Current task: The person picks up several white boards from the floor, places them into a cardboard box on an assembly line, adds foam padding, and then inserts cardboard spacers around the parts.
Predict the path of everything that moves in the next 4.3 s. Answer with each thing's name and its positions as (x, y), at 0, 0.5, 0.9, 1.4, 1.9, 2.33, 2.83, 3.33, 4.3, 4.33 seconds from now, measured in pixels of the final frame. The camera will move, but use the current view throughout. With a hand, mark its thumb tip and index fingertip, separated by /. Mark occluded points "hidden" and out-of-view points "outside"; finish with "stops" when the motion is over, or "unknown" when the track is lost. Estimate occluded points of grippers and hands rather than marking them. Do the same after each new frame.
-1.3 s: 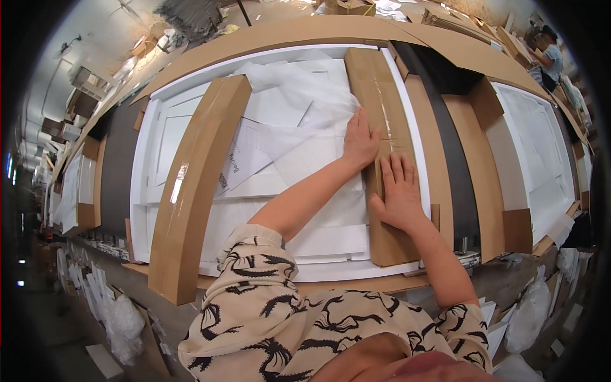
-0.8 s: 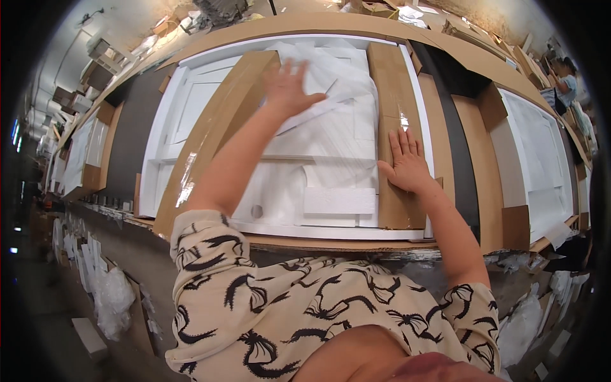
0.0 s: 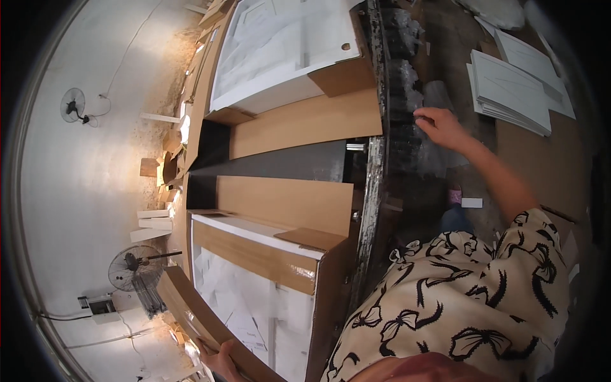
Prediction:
long taped cardboard spacer: (212, 334) (431, 50) outside outside outside outside outside outside outside outside
left hand: (229, 345)/(201, 335) (422, 127)/(399, 68) (416, 20)/outside outside outside outside outside/(310, 2) outside/(304, 3) (453, 145)/(452, 152) (461, 162)/(460, 169)
right hand: (414, 123)/(411, 114) (476, 89)/(441, 26) (447, 33)/outside outside outside outside outside outside outside outside

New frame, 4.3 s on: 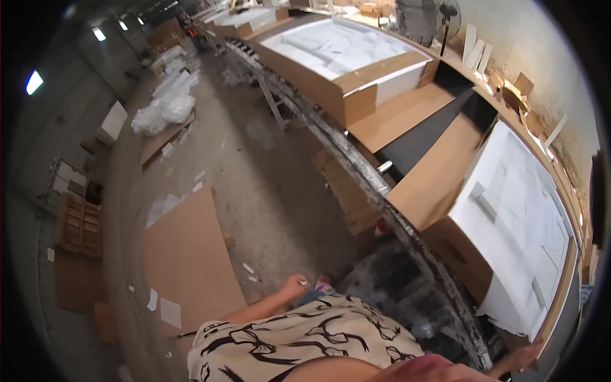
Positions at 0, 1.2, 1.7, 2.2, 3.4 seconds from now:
small white foam block: hidden (328, 63) (350, 78) hidden hidden
left hand: (325, 274)/(323, 269) (204, 177)/(204, 181) (199, 136)/(201, 139) (196, 142)/(201, 146) (180, 79)/(187, 77)
right hand: (540, 339)/(546, 331) (323, 72)/(334, 65) (341, 83)/(354, 80) (307, 51)/(313, 49) (222, 73)/(223, 73)

